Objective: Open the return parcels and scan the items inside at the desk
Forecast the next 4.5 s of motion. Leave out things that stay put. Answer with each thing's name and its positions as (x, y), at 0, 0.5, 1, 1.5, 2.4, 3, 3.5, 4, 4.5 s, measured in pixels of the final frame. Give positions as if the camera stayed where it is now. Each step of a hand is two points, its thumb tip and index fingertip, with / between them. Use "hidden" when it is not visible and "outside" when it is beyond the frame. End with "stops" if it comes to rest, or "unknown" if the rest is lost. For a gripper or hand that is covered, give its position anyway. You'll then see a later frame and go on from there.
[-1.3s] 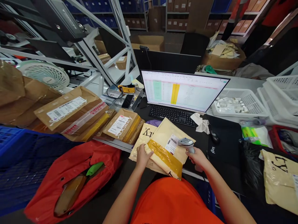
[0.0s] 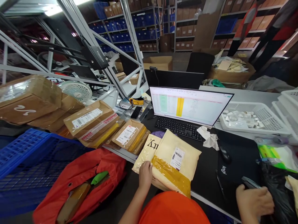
cream padded mailer with yellow tape: (176, 163) (176, 162) (176, 162) (175, 163) (178, 160) (202, 180) (199, 180) (193, 172) (196, 172)
slim black utility knife: (220, 184) (220, 184) (220, 184) (220, 184) (226, 186) (238, 183) (253, 179) (215, 171) (201, 166)
left hand: (150, 165)/(152, 168) (151, 166)/(150, 169) (156, 166)/(153, 165) (156, 166)/(154, 165) (165, 153)/(164, 154) (190, 170)/(192, 175) (183, 168)/(181, 166) (181, 155)/(182, 155) (181, 156)/(181, 159)

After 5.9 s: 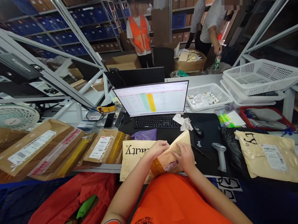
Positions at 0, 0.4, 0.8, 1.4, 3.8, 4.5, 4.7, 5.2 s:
cream padded mailer with yellow tape: (171, 157) (175, 156) (179, 155) (176, 156) (163, 157) (164, 157) (166, 156) (169, 157)
left hand: (173, 147)/(169, 150) (176, 147)/(170, 152) (179, 145)/(176, 148) (178, 142)/(171, 146) (161, 140)/(161, 141) (157, 147)/(161, 147) (159, 141)/(162, 141) (162, 138)/(164, 137)
right hand: (173, 152)/(175, 144) (176, 151)/(173, 151) (176, 155)/(172, 151) (178, 150)/(176, 147) (174, 165)/(176, 164) (161, 155)/(161, 158) (164, 156)/(164, 161) (169, 168)/(169, 168)

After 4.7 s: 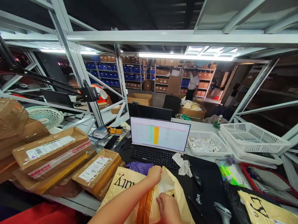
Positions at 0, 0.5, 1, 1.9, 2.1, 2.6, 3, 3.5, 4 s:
cream padded mailer with yellow tape: (161, 199) (164, 201) (164, 199) (165, 200) (168, 203) (165, 201) (165, 193) (165, 181) (185, 175)
left hand: (157, 177)/(160, 178) (161, 173)/(163, 174) (157, 189)/(157, 185) (160, 179)/(163, 179) (163, 187)/(164, 189) (134, 178)/(134, 179) (124, 198)/(128, 196) (140, 163)/(141, 163) (151, 171)/(150, 179)
right hand: (160, 198)/(158, 206) (162, 218)/(162, 219) (148, 202)/(148, 200) (159, 206)/(160, 216) (168, 202)/(167, 210) (163, 202)/(163, 201) (170, 187)/(169, 193) (178, 178)/(177, 179) unknown

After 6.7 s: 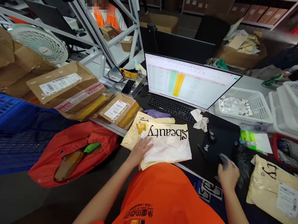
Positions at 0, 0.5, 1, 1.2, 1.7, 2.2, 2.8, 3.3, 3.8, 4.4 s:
grey handheld barcode scanner: (224, 162) (224, 166) (219, 169) (218, 170) (222, 182) (208, 172) (189, 158) (194, 162) (210, 161) (224, 161)
white translucent product packet: (168, 142) (172, 143) (173, 144) (175, 143) (189, 128) (164, 135) (158, 137) (147, 135) (156, 138) (167, 144)
white translucent product packet: (161, 162) (161, 162) (161, 162) (161, 162) (161, 162) (161, 162) (161, 162) (161, 162) (161, 162) (182, 164)
left hand: (144, 148)/(153, 144) (153, 144)/(158, 146) (159, 139)/(154, 140) (156, 138)/(163, 141) (173, 119)/(174, 123) (150, 126)/(152, 127) (141, 132)/(143, 133) (128, 133)/(130, 135) unknown
right hand: (218, 163)/(223, 159) (216, 162)/(218, 164) (212, 170)/(211, 167) (210, 173)/(208, 167) (213, 185)/(209, 177) (202, 177)/(199, 174) (185, 165)/(185, 166) (190, 168)/(190, 168) (205, 163)/(206, 163) (214, 159)/(220, 156)

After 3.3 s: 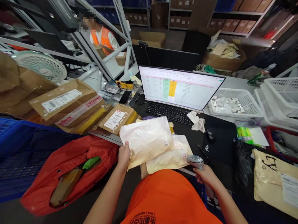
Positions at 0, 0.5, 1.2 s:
grey handheld barcode scanner: (197, 163) (212, 160) (225, 158)
white translucent product packet: (147, 141) (156, 143) (168, 147)
white translucent product packet: (171, 157) (171, 157) (185, 164)
right hand: (193, 169)/(193, 170) (207, 162)/(208, 162) (215, 158)/(220, 154)

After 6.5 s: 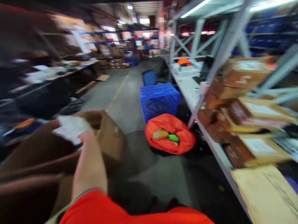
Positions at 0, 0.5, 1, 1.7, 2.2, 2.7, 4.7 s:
cream Sbeauty padded mailer: (265, 194) (265, 194) (265, 194) (273, 205) outside outside outside

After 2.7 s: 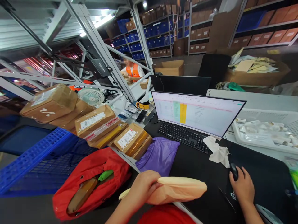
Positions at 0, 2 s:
cream Sbeauty padded mailer: (171, 190) (167, 169)
left hand: (160, 181)/(157, 187) (152, 174)/(149, 172)

